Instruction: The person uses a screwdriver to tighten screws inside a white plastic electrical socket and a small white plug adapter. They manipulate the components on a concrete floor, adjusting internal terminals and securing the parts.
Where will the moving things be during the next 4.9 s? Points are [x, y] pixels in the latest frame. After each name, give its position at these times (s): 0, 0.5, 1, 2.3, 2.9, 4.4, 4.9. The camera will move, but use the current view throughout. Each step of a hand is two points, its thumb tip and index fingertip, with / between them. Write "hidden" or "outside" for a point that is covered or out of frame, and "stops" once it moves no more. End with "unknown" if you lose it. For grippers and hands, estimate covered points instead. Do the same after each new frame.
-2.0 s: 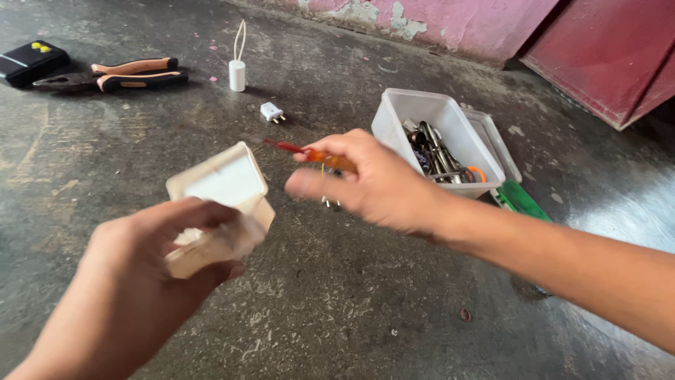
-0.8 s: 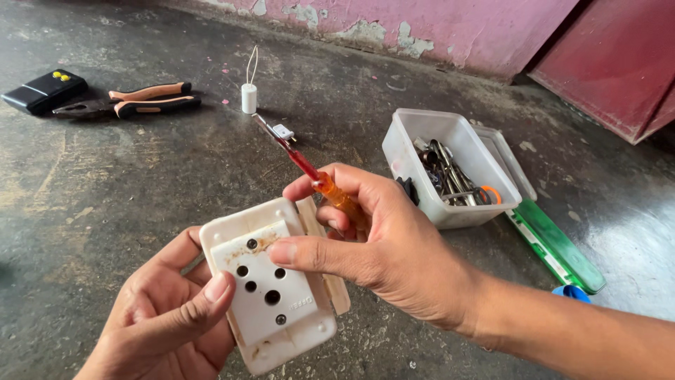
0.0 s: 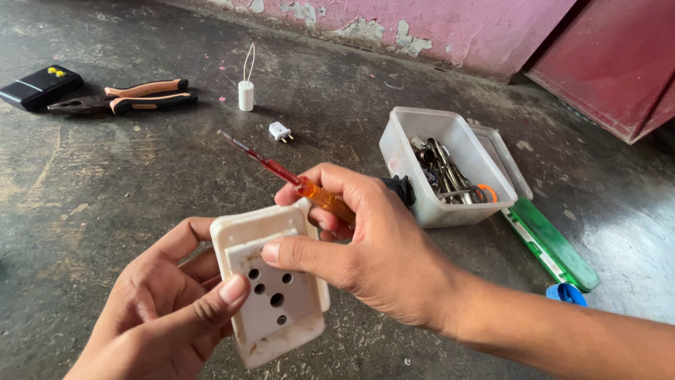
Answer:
white hinged socket box: [270, 285] [204, 272] [222, 290] [224, 287] [215, 293] [210, 290] [217, 275]
red and orange screwdriver: [297, 183] [324, 200] [309, 245] [313, 280] [312, 299] stops
left hand: [243, 275]/[242, 233] [218, 323]/[247, 287] [218, 320]/[219, 298] [236, 314]/[225, 271] [241, 324]/[231, 280] [239, 320]/[222, 274] [219, 291]/[220, 271]
right hand: [276, 257]/[286, 216] [321, 216]/[321, 218] [302, 273]/[310, 266] [317, 294]/[328, 277] [247, 300]/[253, 293] [241, 305]/[253, 293] [250, 285]/[261, 280]

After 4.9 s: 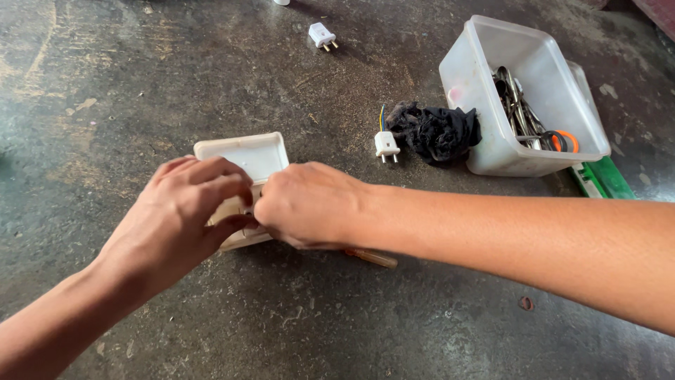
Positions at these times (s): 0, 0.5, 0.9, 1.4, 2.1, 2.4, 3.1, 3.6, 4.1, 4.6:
white hinged socket box: [241, 206] [246, 204] [247, 202] [252, 193] [229, 159] [220, 166] [233, 167] [231, 158] [216, 134] [229, 160]
red and orange screwdriver: [350, 252] [350, 252] [350, 252] [350, 252] [354, 210] [365, 216] [287, 178] [286, 147] [315, 151] [334, 139]
left hand: [241, 224]/[244, 202] [252, 228]/[251, 207] [247, 231]/[242, 213] [242, 225]/[253, 201] [201, 177]/[197, 183] [125, 132]/[179, 142] [118, 120]/[191, 147] [120, 103]/[195, 127] [201, 180]/[202, 119] [122, 135]/[161, 132]
right hand: [276, 221]/[288, 218] [274, 212]/[277, 202] [273, 215]/[285, 215] [280, 215]/[272, 200] [363, 215]/[357, 217] [356, 233]/[337, 201] [335, 243]/[299, 183] [343, 213]/[301, 146] [315, 153]/[306, 164] [344, 164]/[336, 146]

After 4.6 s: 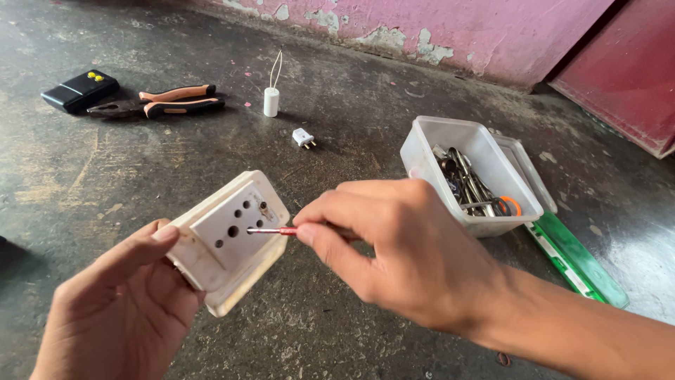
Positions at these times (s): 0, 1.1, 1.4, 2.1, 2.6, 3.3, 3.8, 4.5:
white hinged socket box: [232, 239] [260, 291] [256, 286] [254, 295] stops
red and orange screwdriver: [292, 231] [298, 290] [286, 291] [265, 305] [268, 301] [271, 298] [266, 301] [275, 293]
left hand: [157, 228]/[182, 222] [271, 336]/[247, 270] [269, 342]/[254, 271] [266, 335]/[266, 278] [264, 336]/[264, 281] [269, 335]/[269, 276] [263, 337]/[262, 283] [264, 336]/[262, 285]
right hand: [308, 239]/[304, 227] [309, 299]/[306, 289] [301, 301]/[297, 287] [282, 317]/[286, 304] [287, 303]/[291, 295] [279, 295]/[277, 287] [260, 287]/[282, 282] [267, 300]/[274, 285]

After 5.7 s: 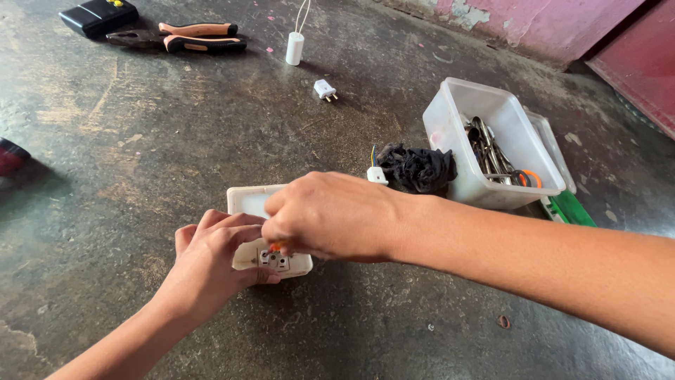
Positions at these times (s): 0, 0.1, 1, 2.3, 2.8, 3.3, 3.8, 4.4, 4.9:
red and orange screwdriver: [275, 247] [272, 251] [274, 241] [271, 239] [275, 228] [272, 235] [273, 222] [271, 223] [323, 237]
right hand: [280, 249]/[292, 237] [282, 246]/[293, 239] [267, 235]/[300, 215] [259, 235]/[298, 208] [257, 233]/[259, 210] [261, 231]/[273, 218] [262, 230]/[286, 209] [261, 236]/[278, 210] [324, 243]/[326, 232]

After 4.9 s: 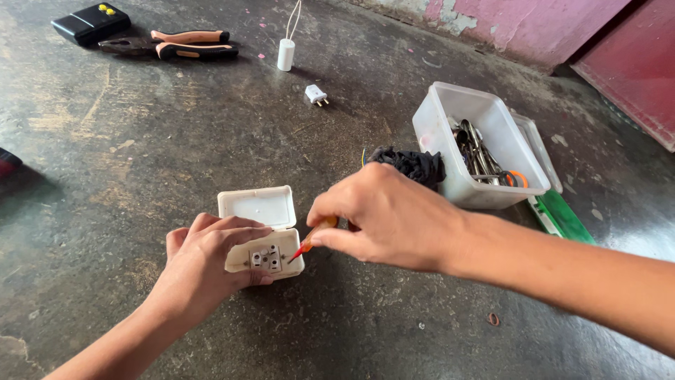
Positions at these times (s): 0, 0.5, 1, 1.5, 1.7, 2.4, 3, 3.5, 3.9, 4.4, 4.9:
white hinged socket box: [262, 245] [260, 246] [260, 245] [258, 245] [258, 246] [250, 256] [259, 241] [258, 240] [257, 238] [260, 228] [260, 228]
red and orange screwdriver: [313, 237] [296, 241] [297, 241] [278, 256] [287, 249] [287, 249] [288, 250] [279, 244] [284, 254] [293, 231] [286, 232]
left hand: [272, 283]/[274, 230] [272, 282]/[272, 231] [273, 282]/[274, 230] [273, 282]/[271, 230] [271, 283]/[270, 237] [275, 277]/[263, 235] [274, 278]/[272, 233] [275, 276]/[271, 234] [274, 274]/[270, 231] [277, 263]/[269, 220] [275, 263]/[269, 218]
right hand: [314, 243]/[317, 233] [304, 250]/[300, 227] [306, 251]/[303, 232] [280, 259]/[305, 228] [291, 257]/[289, 240] [275, 258]/[275, 251] [293, 249]/[301, 243] [302, 259]/[308, 249] [302, 253]/[304, 259] [285, 244]/[313, 230] [291, 249]/[300, 232]

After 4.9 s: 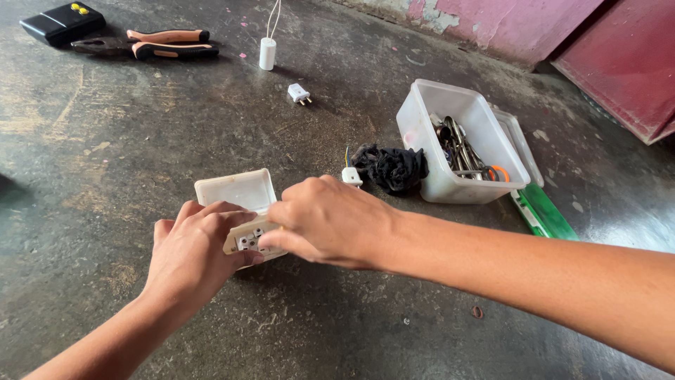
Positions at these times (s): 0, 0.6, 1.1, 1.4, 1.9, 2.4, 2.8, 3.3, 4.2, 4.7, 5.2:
right hand: [275, 248]/[284, 231] [281, 228]/[275, 229] [277, 245]/[279, 234] [276, 240]/[285, 232] [275, 238]/[280, 229] [269, 239]/[282, 230] [277, 240]/[291, 228] [272, 233]/[286, 224] [274, 246]/[292, 227] [270, 235]/[289, 226] [266, 232]/[286, 226]

